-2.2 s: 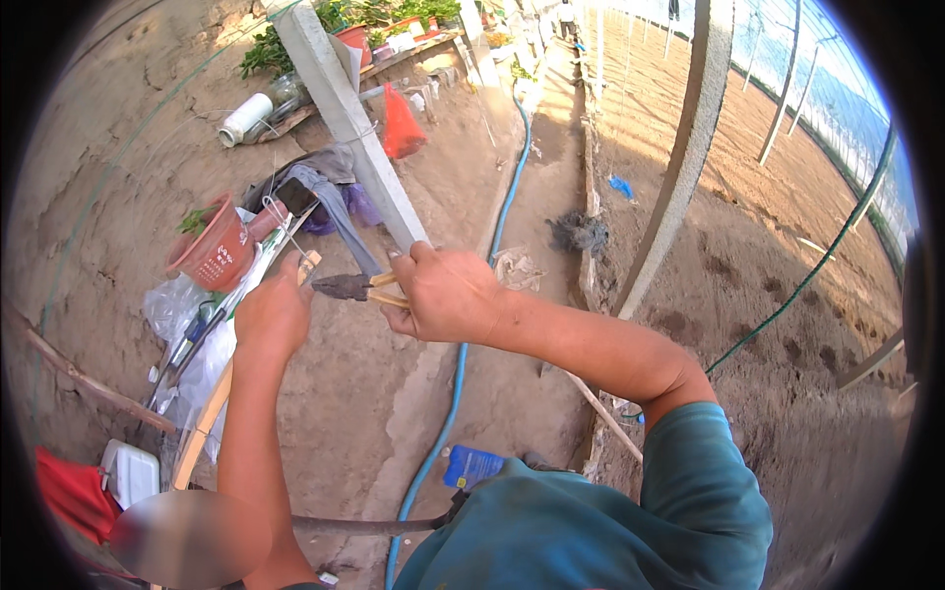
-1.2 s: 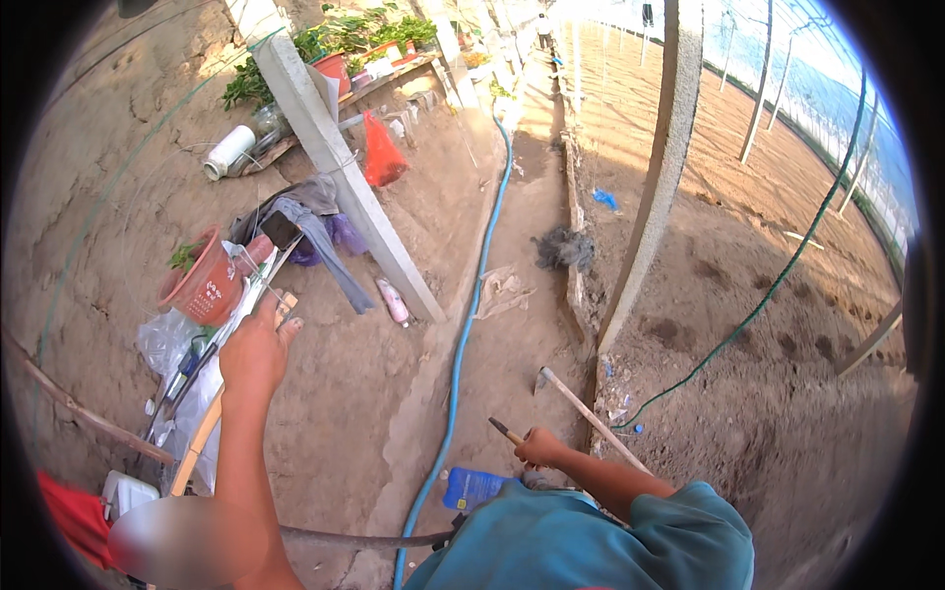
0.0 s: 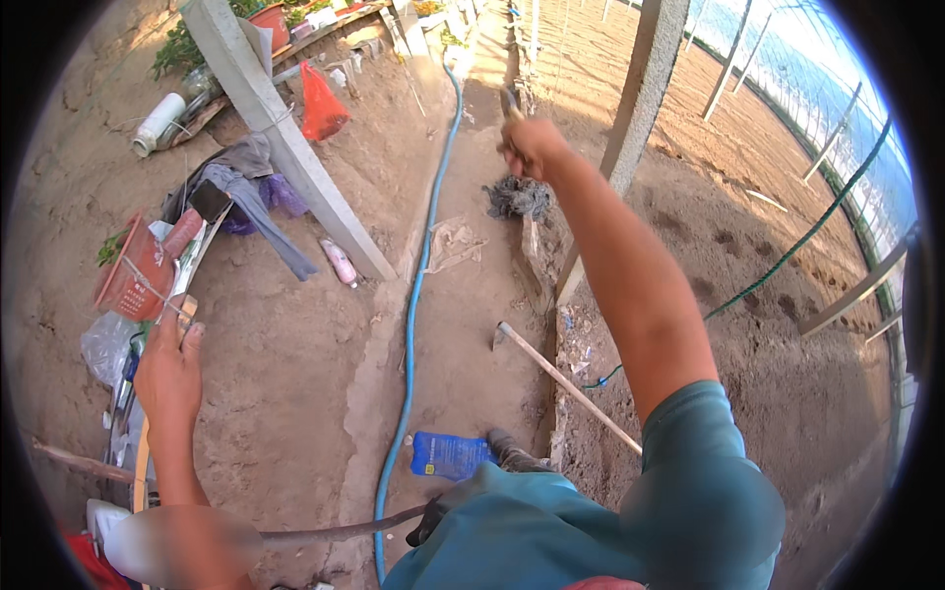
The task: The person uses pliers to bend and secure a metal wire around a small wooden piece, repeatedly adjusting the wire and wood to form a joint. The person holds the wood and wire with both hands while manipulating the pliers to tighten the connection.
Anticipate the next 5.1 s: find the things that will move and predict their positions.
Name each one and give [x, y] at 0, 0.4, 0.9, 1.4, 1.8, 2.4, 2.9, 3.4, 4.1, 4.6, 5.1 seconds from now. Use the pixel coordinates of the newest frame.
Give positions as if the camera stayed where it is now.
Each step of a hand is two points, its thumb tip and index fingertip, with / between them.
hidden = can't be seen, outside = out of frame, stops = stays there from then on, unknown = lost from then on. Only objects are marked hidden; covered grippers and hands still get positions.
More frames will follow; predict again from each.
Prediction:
yellow-handled pliers: [512, 112] [475, 126] [510, 307] [526, 420] [514, 337] [546, 78] hidden hidden [564, 23] hidden hidden
long wooden stick: [148, 428] [151, 426] [157, 415] [150, 414] [153, 419] [153, 417] [152, 405] [151, 416] [148, 434] stops
looped metal wire: [151, 286] [159, 286] [169, 280] [168, 276] [159, 284] [160, 286] [159, 281] [158, 287] [149, 303] [150, 296] [152, 290]
left hand: [191, 328]/[174, 294] [197, 329]/[179, 305] [207, 323]/[190, 302] [204, 318]/[187, 294] [201, 325]/[181, 303] [201, 326]/[181, 301] [198, 323]/[180, 300] [195, 327]/[177, 303] [185, 345]/[166, 322] [189, 337]/[172, 317] [191, 331]/[176, 308]
right hand: [506, 139]/[507, 143] [472, 160]/[470, 162] [582, 439]/[584, 447] [532, 433]/[536, 438] [515, 354]/[517, 357] [539, 109]/[537, 113] [541, 425]/[546, 434] [538, 428]/[542, 436] [548, 52]/[548, 57] [541, 422]/[545, 427] [552, 443]/[557, 448]

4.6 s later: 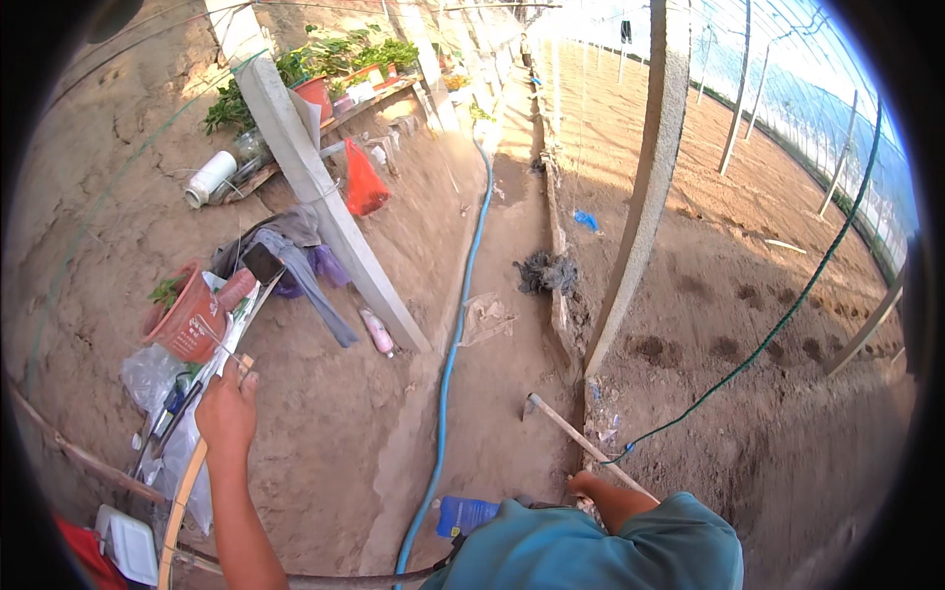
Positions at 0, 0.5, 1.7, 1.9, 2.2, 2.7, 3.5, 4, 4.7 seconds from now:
yellow-handled pliers: hidden hidden [562, 499] [563, 500] [565, 503] [567, 495] [548, 477] [376, 463] [283, 459]
long wooden stick: [198, 454] [198, 452] [196, 462] [197, 460] [198, 461] [200, 464] [191, 497] [188, 537] [193, 542]
looped metal wire: [216, 339] [218, 334] [217, 345] [218, 341] [221, 342] [220, 344] [213, 360] [206, 372] [217, 365]
left hand: [250, 382]/[235, 361] [253, 377]/[240, 354] [251, 386]/[235, 365] [251, 383]/[234, 364] [253, 381]/[236, 361] [253, 385]/[236, 362] [247, 403]/[228, 376] [242, 430]/[223, 411] [243, 428]/[225, 402]
right hand: [570, 486]/[574, 491] [580, 506]/[584, 511] [560, 510]/[569, 507] [561, 511]/[571, 510] [563, 513]/[572, 511] [567, 507]/[574, 505] [553, 487]/[555, 489] [408, 501]/[386, 488] [325, 490]/[299, 473]

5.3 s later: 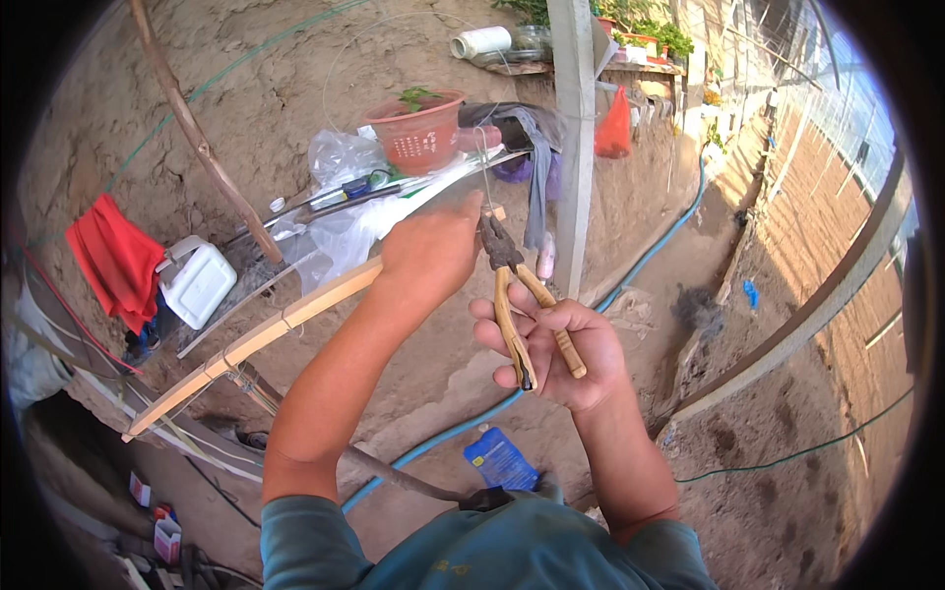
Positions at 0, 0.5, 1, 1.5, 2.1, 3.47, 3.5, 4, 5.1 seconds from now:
yellow-handled pliers: [512, 268] [519, 275] [560, 267] [587, 257] [555, 276] [531, 279] [533, 279] [554, 292] [600, 280]
long wooden stick: [309, 307] [315, 303] [323, 302] [336, 299] [334, 296] [325, 304] [324, 304] [326, 306] [352, 288]
looped metal wire: [484, 170] [485, 176] [514, 173] [531, 167] [525, 166] [503, 170] [503, 170] [514, 177] [548, 173]
left hand: [461, 239]/[469, 198] [467, 247]/[471, 207] [491, 248]/[491, 206] [508, 239]/[503, 206] [502, 229]/[498, 206] [483, 237]/[491, 199] [483, 238]/[490, 200] [493, 249]/[500, 208] [528, 237]/[526, 202]
right hand: [547, 312]/[509, 285] [542, 312]/[522, 300] [581, 323]/[588, 322] [629, 279]/[635, 273] [554, 321]/[562, 306] [570, 295]/[540, 299] [569, 292]/[544, 297] [563, 306]/[558, 333] [618, 326]/[623, 317]

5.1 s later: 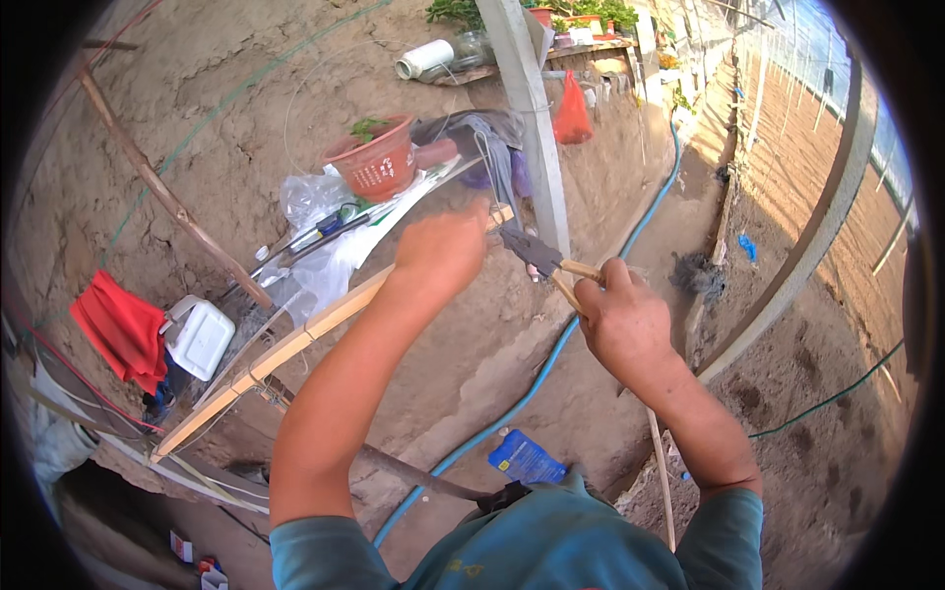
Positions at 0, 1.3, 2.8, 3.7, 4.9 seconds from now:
yellow-handled pliers: [555, 265] [538, 310] [575, 322] [590, 203] [737, 298]
long wooden stick: [328, 319] [357, 299] [365, 293] [396, 289] [414, 293]
looped metal wire: [487, 174] [499, 176] [505, 172] [526, 185] [511, 205]
left hand: [480, 239]/[474, 207] [506, 243]/[490, 213] [521, 256]/[508, 209] [542, 279]/[521, 226] [524, 272]/[517, 238]
right hand: [582, 306]/[586, 297] [530, 352]/[537, 356] [569, 348]/[556, 346] [556, 230]/[550, 230] [718, 309]/[719, 323]

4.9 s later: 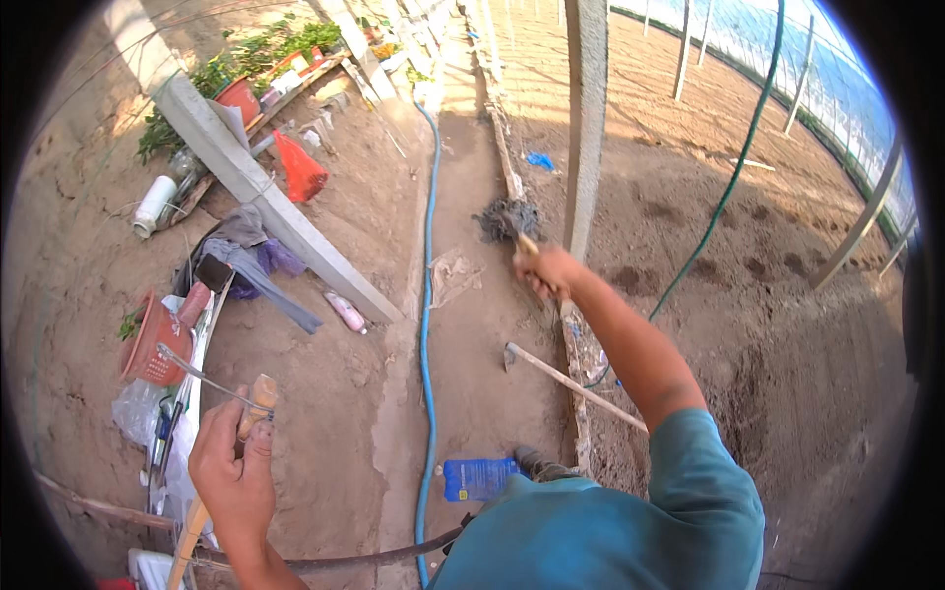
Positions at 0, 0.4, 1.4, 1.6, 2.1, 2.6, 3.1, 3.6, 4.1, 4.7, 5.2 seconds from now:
yellow-handled pliers: [524, 240] [531, 405] [514, 242] [542, 390] [521, 399] [496, 408] [236, 378] [204, 405] [193, 398] [213, 417] [277, 422]
long wooden stick: [201, 509] [196, 510] [198, 501] [199, 498] [200, 516] [192, 542] [196, 563] [194, 579] [198, 576] [192, 583] [194, 563]
looped metal wire: [211, 381] [205, 368] [206, 377] [209, 361] [208, 375] [195, 417] [188, 432] [196, 438] [204, 445] [200, 459] [202, 438]
left hand: [259, 428]/[238, 399] [255, 420]/[236, 393] [260, 416]/[240, 383] [264, 414]/[241, 379] [266, 422]/[243, 391] [256, 460]/[229, 431] [256, 479]/[225, 449] [227, 486]/[221, 473] [220, 463]/[217, 475] [245, 505]/[229, 473] [253, 489]/[231, 454]
right hand: [512, 265]/[522, 276] [523, 424]/[535, 428] [509, 265]/[517, 272] [532, 400]/[543, 407] [574, 426]/[583, 427] [495, 429]/[508, 425] [258, 473]/[247, 415] [231, 475]/[231, 452] [208, 440]/[217, 436] [237, 449]/[245, 451] [287, 518]/[295, 508]

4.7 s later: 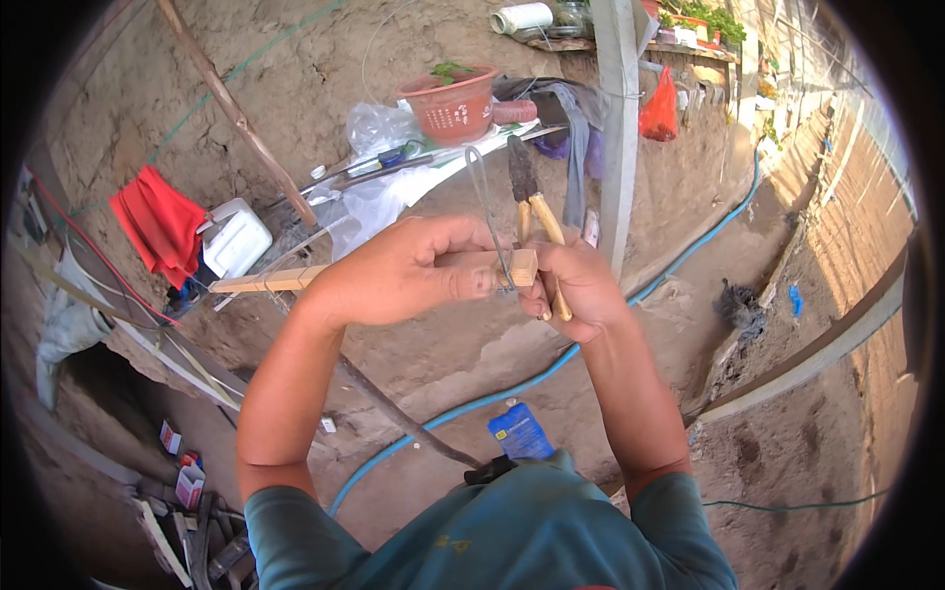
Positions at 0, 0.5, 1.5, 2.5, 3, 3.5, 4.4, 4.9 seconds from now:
yellow-handled pliers: [532, 201] [636, 277] [624, 177] [641, 300] [616, 299] [528, 302] [473, 404] [388, 433]
long wooden stick: [313, 277] [347, 267] [318, 295] [312, 284] [303, 280] [302, 302] [263, 372] [233, 439]
looped metal wire: [489, 212] [509, 203] [512, 201] [505, 183] [478, 191] [360, 298] [231, 456] [214, 513]
left hand: [486, 285]/[495, 249] [507, 283]/[512, 239] [507, 285]/[507, 256] [506, 226]/[498, 234] [490, 235]/[501, 224] [433, 363]/[430, 295] [317, 485]/[311, 412] [308, 534]/[269, 476]
right hand: [525, 243]/[521, 250] [538, 340]/[551, 340] [613, 231]/[624, 235] [602, 341]/[608, 347] [588, 324]/[591, 317] [513, 352]/[507, 330] [519, 432]/[489, 413] [443, 447]/[430, 450]

